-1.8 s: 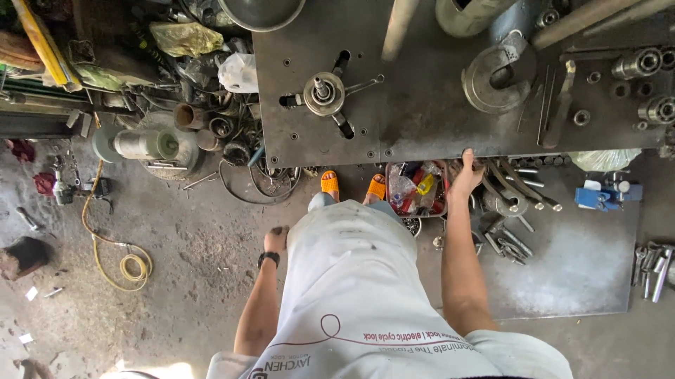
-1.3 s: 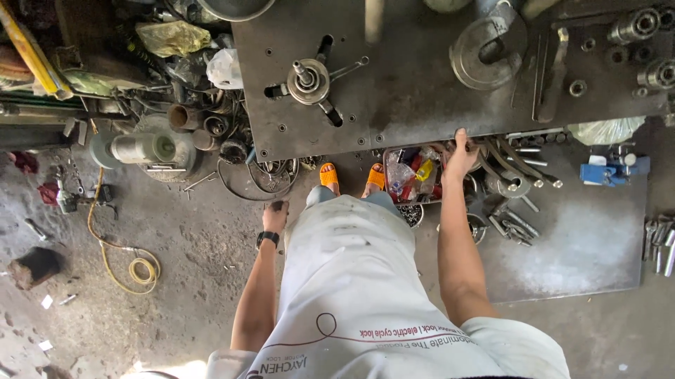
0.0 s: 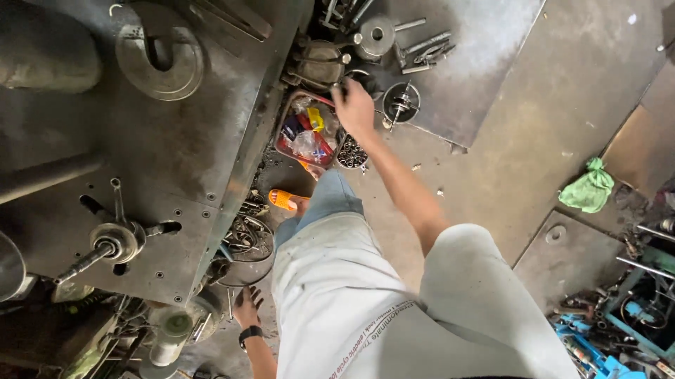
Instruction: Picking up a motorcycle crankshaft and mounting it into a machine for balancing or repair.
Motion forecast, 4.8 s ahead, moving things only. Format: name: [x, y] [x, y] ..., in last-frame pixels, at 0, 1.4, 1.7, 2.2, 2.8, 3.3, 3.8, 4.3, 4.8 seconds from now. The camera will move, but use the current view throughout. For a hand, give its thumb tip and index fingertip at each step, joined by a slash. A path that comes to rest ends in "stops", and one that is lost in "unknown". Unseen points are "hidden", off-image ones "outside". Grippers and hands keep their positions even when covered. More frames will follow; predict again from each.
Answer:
steel crankshaft with connecting rod: [116, 241] [116, 241] [116, 241] [212, 103] [220, 99] [182, 165] [194, 192] stops
left hand: [246, 287]/[249, 286] [254, 225]/[255, 226] [201, 215]/[201, 214] [206, 108]/[178, 92] [220, 86]/[201, 80] [160, 157]/[152, 146] [175, 187]/[169, 182] stops
right hand: [334, 89]/[346, 87] [455, 128]/[469, 133] [448, 112]/[467, 114] [457, 104]/[471, 104] [434, 150]/[439, 154] [407, 84]/[420, 93] [407, 87]/[416, 94] [405, 88]/[411, 98] [405, 88]/[411, 99]

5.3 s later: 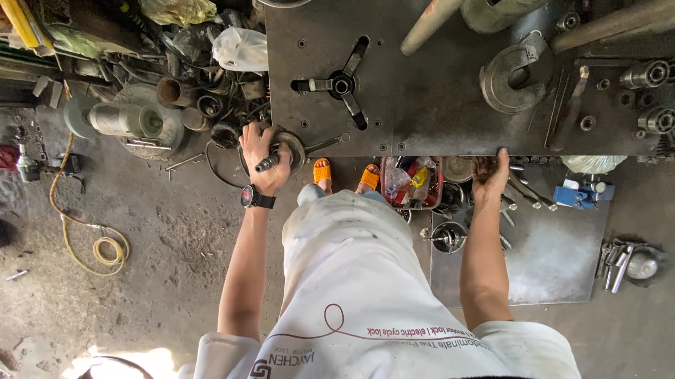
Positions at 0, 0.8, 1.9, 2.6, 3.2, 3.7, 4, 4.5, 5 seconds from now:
steel crankshaft with connecting rod: [281, 155] [283, 153] [256, 146] [252, 147] [258, 153] [275, 151] [293, 144] [348, 101] [318, 84]
small steel ball bearing: [341, 85] [341, 85] [448, 110] stops
left hand: [285, 146]/[280, 136] [283, 148]/[278, 136] [280, 144]/[279, 130] [281, 144]/[277, 127] [275, 143]/[275, 130] [278, 150]/[275, 138] [286, 153]/[267, 136] [265, 132]/[287, 93] [289, 64]/[305, 57]
right hand: [504, 146]/[494, 156] [382, 117]/[390, 105] [430, 122]/[437, 119] [510, 153]/[503, 164] [506, 151]/[498, 157] [357, 137]/[358, 138] [303, 113]/[312, 120] [272, 129]/[303, 117] [361, 82]/[362, 70]

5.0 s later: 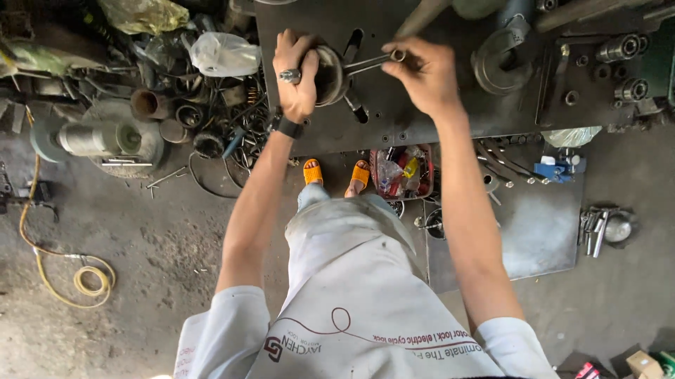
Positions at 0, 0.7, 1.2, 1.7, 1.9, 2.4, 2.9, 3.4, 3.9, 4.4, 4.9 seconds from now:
steel crankshaft with connecting rod: [322, 75] [341, 76] [338, 74] stops
left hand: [313, 49]/[323, 42] [354, 60]/[347, 54] [357, 99]/[336, 53] [355, 95]/[330, 52] [359, 94]/[334, 49] [358, 95]/[336, 50] [360, 95]/[336, 51] [359, 97]/[335, 51] [361, 95]/[337, 62] [347, 83]/[330, 64] [347, 82]/[336, 60]
right hand: [382, 64]/[384, 51] [411, 83]/[411, 71] [488, 153]/[491, 154] [481, 128]/[477, 134] [482, 131]/[481, 139] [480, 132]/[477, 137] [480, 133]/[482, 142] stops

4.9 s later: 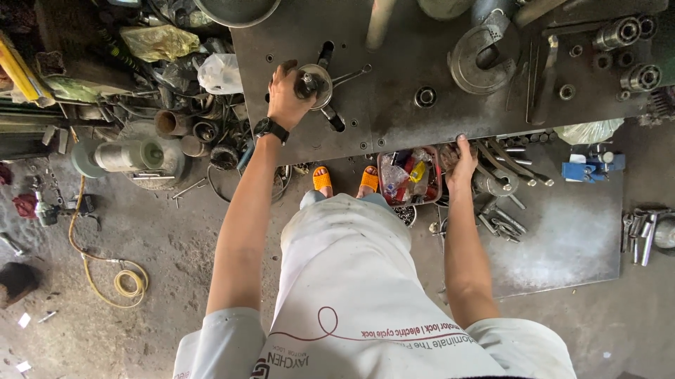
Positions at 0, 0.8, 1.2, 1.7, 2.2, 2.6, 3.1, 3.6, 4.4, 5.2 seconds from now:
left hand: [314, 95]/[302, 75] [315, 91]/[300, 70] [308, 86]/[299, 70] [397, 184]/[398, 167] [375, 183]/[365, 178] [296, 199]/[289, 206] [290, 214]/[288, 215] [290, 211]/[288, 212] [277, 129]/[258, 115] [322, 75]/[309, 68]
right hand: [460, 137]/[473, 150] [459, 137]/[471, 153] [459, 137]/[470, 152] [461, 133]/[470, 142] [471, 160]/[482, 166] [495, 171]/[502, 180] [500, 181]/[493, 189] [499, 182]/[495, 189] [489, 177]/[502, 175] [501, 153]/[512, 159]

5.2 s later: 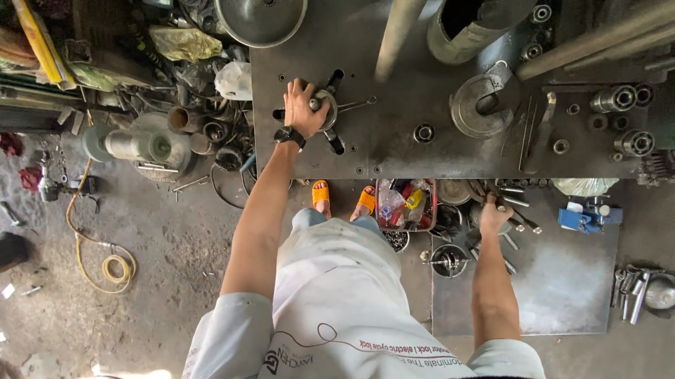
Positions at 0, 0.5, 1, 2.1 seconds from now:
steel crankshaft with connecting rod: [319, 108] [276, 150] [238, 181] [273, 180]
left hand: [328, 103]/[316, 95] [278, 144]/[275, 129] [235, 168]/[235, 155] [271, 171]/[274, 159]
right hand: [492, 197]/[502, 204] [453, 235]/[453, 241] [491, 178]/[487, 177] [479, 173]/[475, 180]

